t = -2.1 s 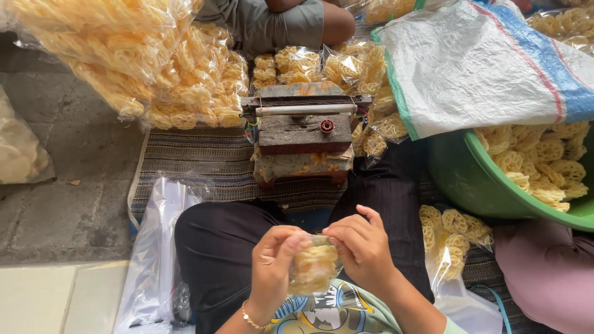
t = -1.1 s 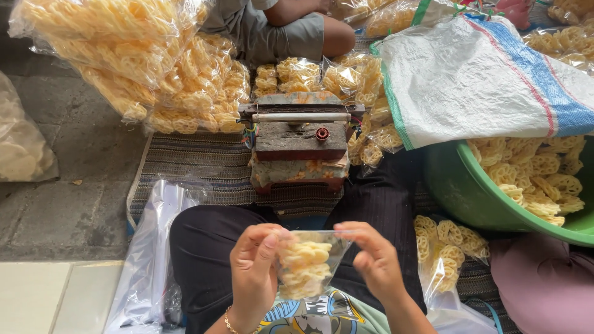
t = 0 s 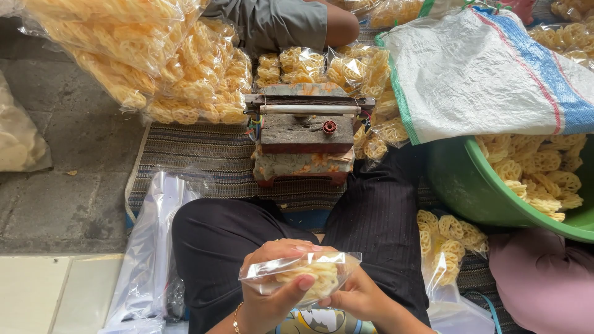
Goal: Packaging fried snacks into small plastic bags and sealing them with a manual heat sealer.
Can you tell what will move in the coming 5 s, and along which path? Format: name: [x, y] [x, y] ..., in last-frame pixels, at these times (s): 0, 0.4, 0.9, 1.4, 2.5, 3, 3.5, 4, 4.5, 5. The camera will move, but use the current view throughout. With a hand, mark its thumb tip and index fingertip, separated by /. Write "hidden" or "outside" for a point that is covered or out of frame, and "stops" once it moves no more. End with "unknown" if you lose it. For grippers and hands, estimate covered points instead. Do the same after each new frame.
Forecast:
small clear bag of wheel crackers: [308, 279] [306, 273] [309, 244] [531, 80] hidden hidden hidden hidden hidden hidden
small clear bag of wheel crackers: [446, 263] [446, 263] [446, 263] [446, 263] [469, 242] [353, 258] [340, 273] [340, 255] [339, 247] [346, 227]
left hand: [313, 282]/[302, 256] [305, 274]/[295, 249] [294, 247]/[285, 206] [235, 224]/[219, 204] [231, 220]/[213, 205] [345, 280]/[350, 220] [342, 276]/[351, 243] [339, 262]/[339, 217] [345, 252]/[346, 229] [318, 214]/[317, 220]
right hand: [321, 301]/[310, 265] [323, 306]/[305, 258] [336, 272]/[334, 234] [541, 174]/[543, 141] [478, 251]/[481, 257] [386, 256]/[377, 248] [361, 267]/[366, 258] [379, 240]/[375, 237] [389, 244]/[385, 239] [384, 223]/[391, 227]

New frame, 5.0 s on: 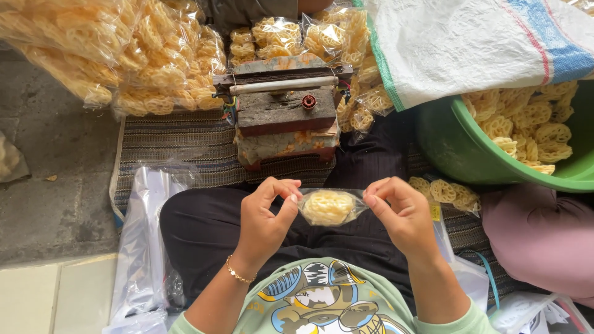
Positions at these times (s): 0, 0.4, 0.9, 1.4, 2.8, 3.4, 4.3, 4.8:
small clear bag of wheel crackers: [328, 207] [316, 203] [310, 188] [289, 131] [282, 178] [235, 217] [253, 224] [255, 231]
pink patterned cloth rag: [507, 318] [507, 318] [507, 318] [507, 318] [507, 318] [507, 318] [461, 281] [449, 311]
left hand: [297, 197]/[296, 204] [288, 198]/[293, 189] [283, 174]/[288, 173] [264, 100]/[265, 103] [266, 160]/[269, 163] [166, 202]/[162, 199] [196, 209]/[193, 204] [211, 212]/[212, 206]
right hand: [367, 199]/[374, 202] [354, 206]/[353, 200] [346, 173]/[341, 174] [320, 94]/[321, 96] [318, 155]/[317, 145] [436, 270]/[441, 271] [442, 279]/[457, 260] [430, 275]/[434, 275]

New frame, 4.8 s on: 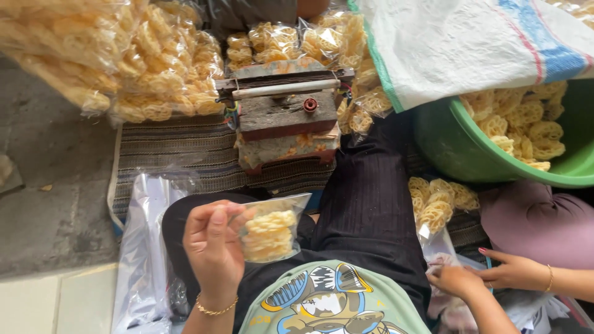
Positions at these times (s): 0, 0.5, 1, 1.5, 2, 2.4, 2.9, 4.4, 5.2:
small clear bag of wheel crackers: [270, 233] [300, 255] [348, 298] [320, 201] [353, 259] [340, 264] [319, 214] hidden hidden
small clear bag of wheel crackers: [436, 212] [436, 212] [436, 212] [436, 212] [436, 212] [436, 212] [436, 212] [436, 212] [352, 216]
pink patterned cloth rag: [452, 304] [450, 281] stops
left hand: [221, 215]/[222, 210] [293, 295]/[273, 212] outside [301, 252]/[248, 182] [342, 283]/[341, 253] [342, 294]/[305, 233] [262, 214]/[250, 180] [213, 225]/[194, 210] [318, 260]/[303, 210]
right hand: [430, 270]/[434, 270] [314, 277]/[303, 235] [335, 289]/[318, 262] [334, 235]/[340, 201] [335, 260]/[326, 246] [346, 258]/[332, 222] [341, 231]/[329, 212] [424, 235]/[445, 254] [403, 247]/[389, 237]

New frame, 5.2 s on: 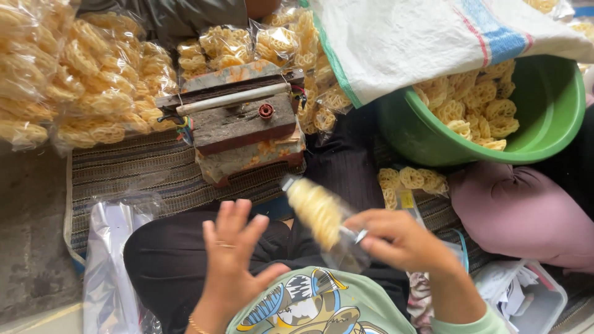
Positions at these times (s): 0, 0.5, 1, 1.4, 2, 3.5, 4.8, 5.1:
small clear bag of wheel crackers: [320, 215] [295, 263] [293, 262] [291, 255] [292, 231] [255, 146] [255, 169] [271, 192]
left hand: [287, 268]/[263, 219] [295, 267]/[299, 239] [272, 253]/[285, 215] [273, 247]/[263, 226] [260, 242]/[260, 239] [216, 112]/[218, 115] [245, 148]/[248, 147] [255, 158]/[260, 160]
right hand: [369, 244]/[355, 236] [345, 253]/[317, 242] [335, 227]/[321, 228] [336, 232]/[335, 227] [337, 227]/[340, 229] [277, 98]/[277, 101] [292, 142]/[291, 139] [292, 154]/[291, 155]

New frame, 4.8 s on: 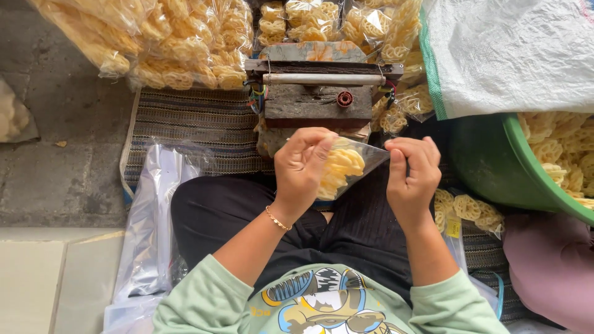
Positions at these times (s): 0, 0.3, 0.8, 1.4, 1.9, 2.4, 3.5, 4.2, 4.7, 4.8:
small clear bag of wheel crackers: [340, 167] [354, 197] [350, 197] [381, 255] [373, 260] [387, 270] hidden hidden hidden hidden
small clear bag of wheel crackers: hidden hidden hidden [489, 244] [489, 244] [489, 244] [489, 244] [489, 244] [427, 252] [390, 258]
left hand: [338, 144]/[340, 143] [350, 158]/[353, 161] [320, 153]/[325, 154] [402, 285]/[401, 237] [392, 314]/[338, 212] [391, 293]/[411, 259] [301, 214]/[294, 174] [255, 202]/[245, 187] [359, 254]/[378, 205] [370, 259]/[395, 217]
right hand: [386, 149]/[383, 144] [387, 163]/[383, 163] [400, 217]/[401, 161] [362, 274]/[362, 225] [381, 275]/[382, 223] [383, 276]/[379, 205] [472, 166]/[464, 124] [449, 248]/[449, 248] [458, 229]/[453, 238] [425, 228]/[420, 237]

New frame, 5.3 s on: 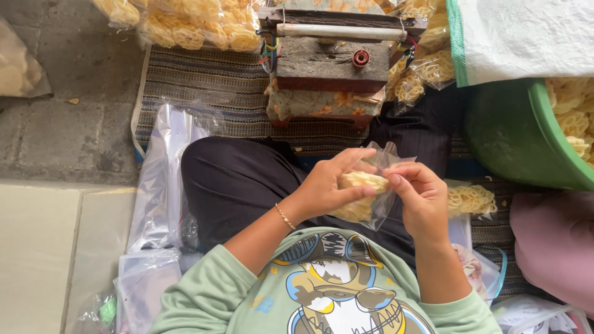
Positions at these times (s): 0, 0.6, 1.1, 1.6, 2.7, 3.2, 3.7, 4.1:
small clear bag of wheel crackers: [360, 193] [358, 192] [395, 176] [364, 182] [344, 82] [342, 82] [343, 75] hidden
left hand: [372, 190]/[376, 153] [346, 160]/[354, 154] [350, 200]/[351, 192] [312, 179]/[325, 169] [315, 43]/[314, 46] [311, 48]/[311, 51] [318, 58]/[320, 62] [356, 198]/[341, 193]
right hand: [392, 177]/[392, 173] [410, 168]/[396, 169] [399, 208]/[401, 200] [407, 187]/[402, 181] [381, 47]/[382, 49] [378, 50]/[380, 51] [382, 56]/[390, 48] [491, 179]/[515, 148]

